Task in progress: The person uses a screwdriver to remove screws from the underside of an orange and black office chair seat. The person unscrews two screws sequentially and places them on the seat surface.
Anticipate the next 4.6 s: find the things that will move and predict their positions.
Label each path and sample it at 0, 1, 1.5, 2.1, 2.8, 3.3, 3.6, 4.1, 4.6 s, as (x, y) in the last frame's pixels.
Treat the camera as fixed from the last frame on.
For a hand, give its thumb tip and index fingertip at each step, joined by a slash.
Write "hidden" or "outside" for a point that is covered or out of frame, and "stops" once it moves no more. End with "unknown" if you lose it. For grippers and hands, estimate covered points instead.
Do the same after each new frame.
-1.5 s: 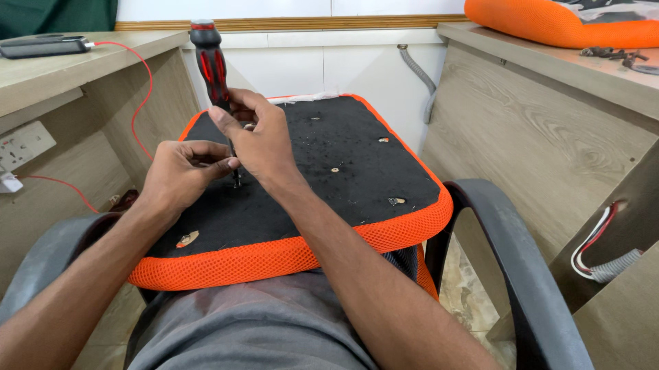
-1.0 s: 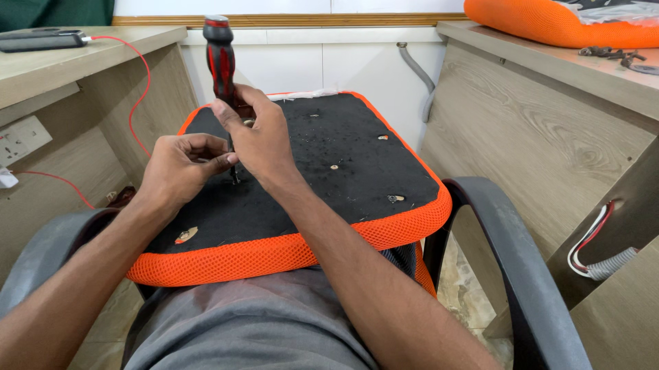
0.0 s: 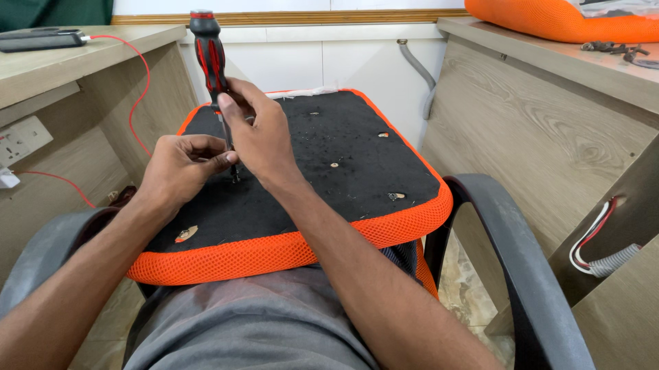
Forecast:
red and black screwdriver: (218, 95) (226, 97) (225, 97) (254, 90) (320, 106) (307, 125) (310, 123) (305, 117) (331, 103)
small black screw: (236, 177) (237, 177) (236, 177) (240, 173) (240, 170) (249, 170) (232, 139) stops
left hand: (233, 158)/(233, 152) (234, 159)/(234, 152) (236, 160)/(235, 153) (242, 180)/(240, 157) (243, 174)/(240, 154) (244, 178)/(237, 160) (267, 207)/(245, 137) (252, 255)/(255, 170) (238, 240)/(239, 173)
right hand: (222, 98)/(221, 81) (217, 107)/(228, 86) (223, 106)/(226, 83) (257, 94)/(256, 71) (302, 112)/(308, 101) (293, 135)/(293, 127) (295, 133)/(294, 126) (293, 126)/(294, 119) (306, 98)/(322, 102)

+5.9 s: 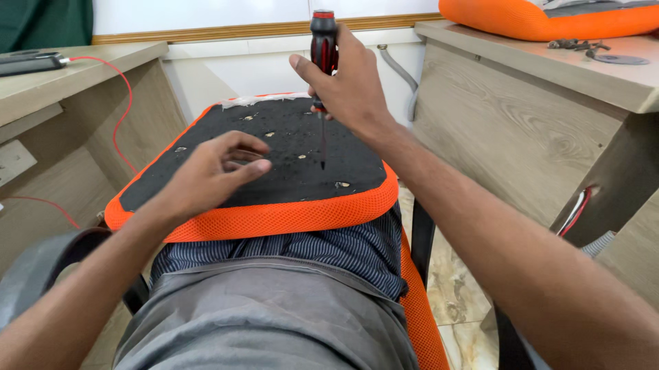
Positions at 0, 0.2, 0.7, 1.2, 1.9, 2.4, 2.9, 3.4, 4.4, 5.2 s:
red and black screwdriver: (321, 90) (340, 94) (332, 108) (307, 110) (295, 114) (292, 116) (286, 115) (280, 121) (284, 116) (284, 114)
orange and black chair seat: (270, 158) (268, 158) (258, 156) (249, 152) stops
small black screw: (339, 185) (339, 185) (339, 185) (339, 185) (339, 185) (294, 187) stops
left hand: (267, 166)/(266, 151) (318, 229)/(315, 178) (278, 227)/(283, 182) (255, 180)/(259, 173) (283, 177)/(298, 170) (294, 173)/(301, 174) (293, 178)/(301, 177) (294, 181)/(299, 180) (294, 180)/(299, 178) (290, 168)/(299, 170)
right hand: (292, 58)/(315, 52) (315, 59)/(338, 49) (314, 71)/(332, 72) (284, 77)/(307, 69) (269, 85)/(290, 74) (267, 62)/(271, 73) (252, 68)/(266, 84) (230, 86)/(268, 105) (274, 80)/(273, 75) (295, 82)/(271, 88)

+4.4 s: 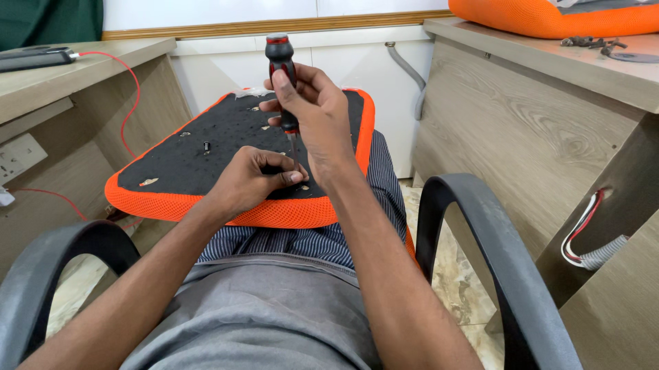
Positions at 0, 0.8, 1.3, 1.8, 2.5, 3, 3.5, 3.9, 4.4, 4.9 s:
left hand: (299, 178)/(304, 176) (295, 166)/(303, 167) stops
right hand: (280, 76)/(279, 70) (301, 78)/(277, 84) (292, 84)/(281, 84) (284, 90)/(284, 76) (288, 88)/(279, 89) (288, 92)/(284, 85) (298, 86)/(288, 81) (301, 85)/(283, 83) (304, 86)/(286, 87) (292, 89)/(284, 80)

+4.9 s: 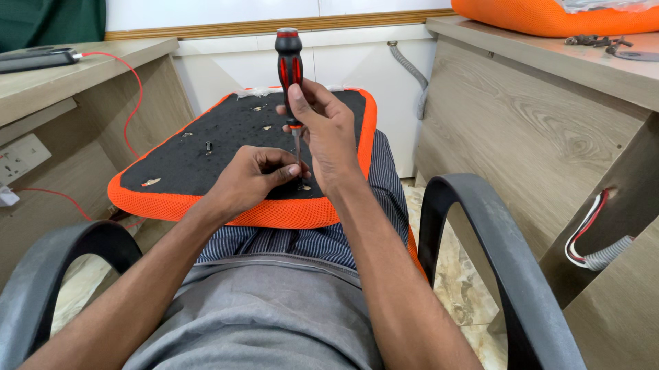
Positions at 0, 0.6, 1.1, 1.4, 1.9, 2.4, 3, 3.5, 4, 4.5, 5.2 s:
right hand: (294, 89)/(286, 80) (294, 88)/(282, 85) (311, 81)/(284, 89) (294, 89)/(292, 90) (289, 90)/(295, 79) (303, 87)/(286, 82) (284, 94)/(288, 87) (284, 91)/(287, 83) (290, 87)/(287, 77) (301, 84)/(282, 82) (284, 91)/(282, 84)

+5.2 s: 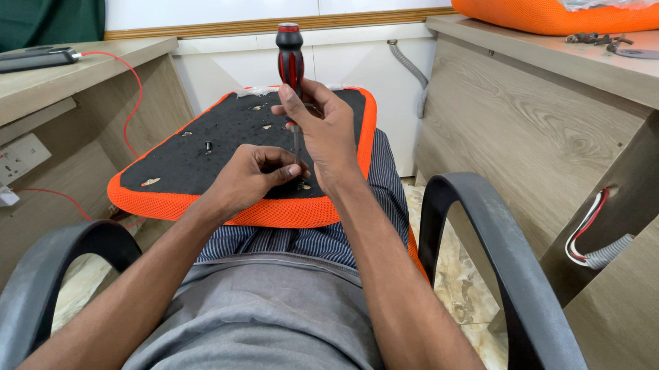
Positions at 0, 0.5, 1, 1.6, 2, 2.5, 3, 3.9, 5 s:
right hand: (284, 90)/(282, 83) (297, 85)/(286, 83) (300, 82)/(288, 77) (292, 85)/(286, 81) (293, 86)/(297, 84) (301, 82)/(289, 82) (283, 88)/(288, 83) (303, 79)/(288, 72) (297, 78)/(283, 79)

